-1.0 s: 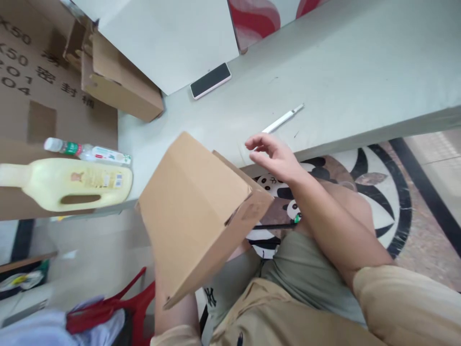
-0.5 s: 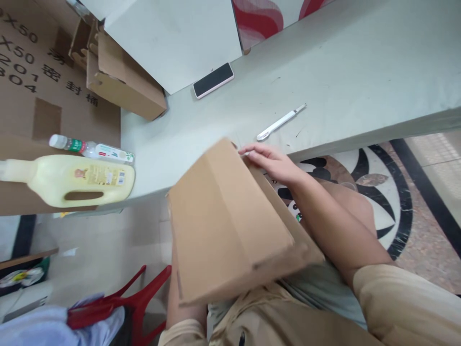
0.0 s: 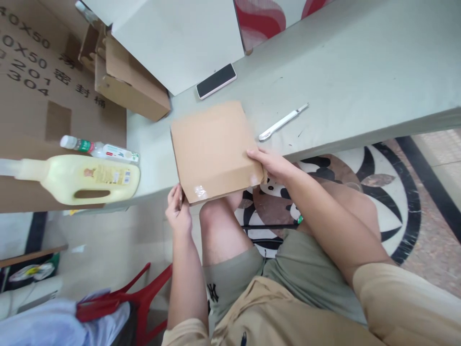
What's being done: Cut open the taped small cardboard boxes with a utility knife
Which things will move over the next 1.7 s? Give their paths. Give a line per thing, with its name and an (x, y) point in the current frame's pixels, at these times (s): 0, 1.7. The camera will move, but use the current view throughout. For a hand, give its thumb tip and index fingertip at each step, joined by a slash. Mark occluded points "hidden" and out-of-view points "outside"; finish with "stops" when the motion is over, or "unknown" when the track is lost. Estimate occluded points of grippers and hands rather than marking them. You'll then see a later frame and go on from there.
left hand: (189, 194)/(180, 183) (227, 214)/(231, 218)

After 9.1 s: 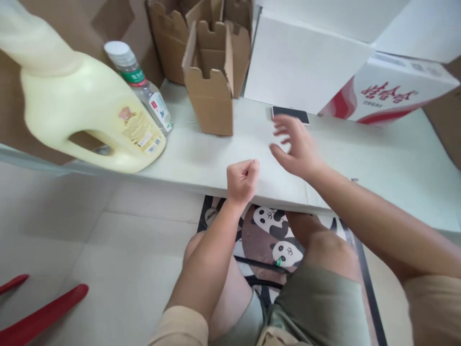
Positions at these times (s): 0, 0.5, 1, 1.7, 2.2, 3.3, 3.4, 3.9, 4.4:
small brown cardboard box: (210, 82) (248, 119) (292, 184) (250, 148) (305, 168) (326, 171) stops
white utility knife: (339, 178) (339, 178) (339, 178) (339, 178) (339, 178) (426, 216) (388, 213) (367, 212) (420, 201)
left hand: (259, 159)/(246, 182) (204, 156)/(208, 159) (276, 177)/(264, 165) (248, 139)/(250, 137) (289, 183)/(278, 170) (339, 205)/(342, 190) (339, 205)/(340, 189) (341, 204)/(340, 189) (331, 202)/(329, 187)
right hand: (272, 148)/(272, 121) (282, 137)/(285, 134) (351, 192)/(351, 174) (341, 193)/(309, 183) (371, 216)/(365, 189) (422, 219)/(417, 216) (398, 215)/(395, 217) (378, 210)/(374, 218) (428, 195)/(418, 193)

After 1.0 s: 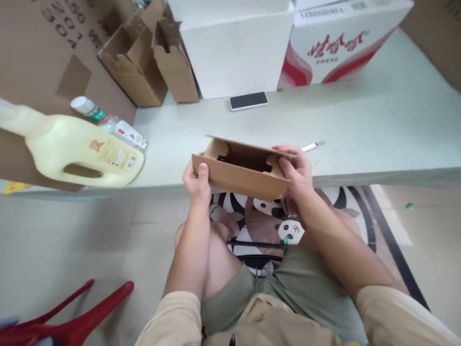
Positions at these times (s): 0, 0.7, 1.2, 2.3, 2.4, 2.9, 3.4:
small brown cardboard box: (243, 168) (211, 145) (254, 150) (260, 149) (260, 148) (262, 146) (264, 148)
white utility knife: (310, 147) (310, 147) (310, 147) (317, 168) (297, 173) (288, 176) (337, 155)
left hand: (201, 166)/(205, 158) (187, 141)/(195, 138) (239, 167)/(233, 158) (263, 176)/(271, 163) (263, 177)/(270, 162) (264, 175)/(270, 162) (257, 175)/(264, 163)
right hand: (280, 162)/(282, 146) (276, 165)/(258, 163) (292, 179)/(283, 157) (292, 172)/(293, 170) (286, 173)/(284, 175) (279, 173)/(277, 180) (323, 149)/(317, 149)

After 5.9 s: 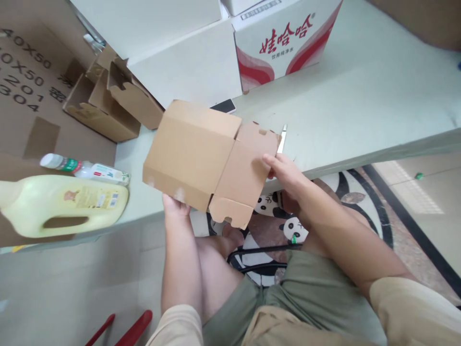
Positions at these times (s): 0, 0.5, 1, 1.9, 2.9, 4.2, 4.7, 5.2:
small brown cardboard box: (209, 161) (436, 97) (339, 14) hidden hidden hidden hidden hidden
small brown cardboard box: (135, 94) (135, 94) (135, 94) (135, 94) (231, 160) (210, 158) (235, 164) (236, 168)
white utility knife: (282, 141) (282, 141) (282, 141) hidden (258, 179) (281, 167) (297, 172) (277, 143)
left hand: (168, 173)/(179, 174) (183, 177)/(188, 177) (188, 173)/(192, 173) (143, 185)/(151, 186) (152, 195)/(158, 178) (164, 176)/(168, 165) (214, 180)/(209, 165) (216, 193)/(229, 175)
right hand: (259, 155)/(260, 163) outside/(436, 141) (302, 117)/(305, 119) unknown

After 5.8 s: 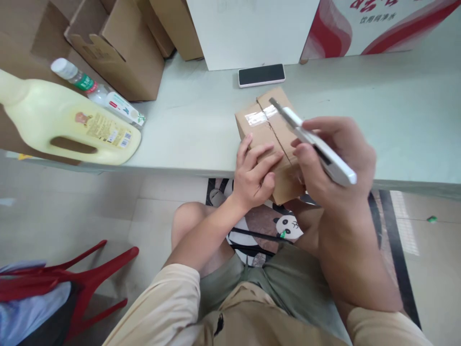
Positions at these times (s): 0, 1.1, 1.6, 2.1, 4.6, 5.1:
small brown cardboard box: (272, 142) (282, 141) (285, 144) (266, 135) (279, 175) (300, 142)
white utility knife: (316, 144) hidden hidden (391, 165) (308, 128) (308, 128)
left hand: (272, 174)/(284, 155) (270, 168)/(281, 151) (271, 170)/(279, 151) (247, 162)/(255, 143) (219, 141)/(223, 149) (196, 132)/(214, 129)

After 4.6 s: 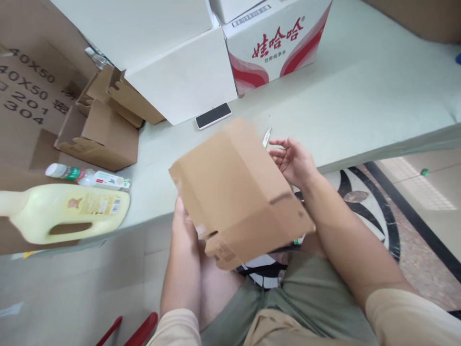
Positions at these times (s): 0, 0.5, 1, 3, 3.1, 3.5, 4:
small brown cardboard box: (241, 194) (245, 162) hidden (211, 51) (211, 51) (211, 51) hidden
small brown cardboard box: (97, 135) (97, 135) (97, 135) (201, 156) (217, 157) (232, 162) (208, 162)
white utility knife: (267, 138) (267, 138) (267, 138) (242, 143) (261, 146) (281, 145) (275, 154)
left hand: (191, 182)/(198, 186) (170, 182)/(182, 174) (164, 180)/(179, 178) (113, 193)/(120, 186) (119, 190)/(133, 180) (180, 173)/(170, 164) (168, 170)/(170, 164)
right hand: (283, 137)/(270, 146) (296, 161)/(298, 155) unknown

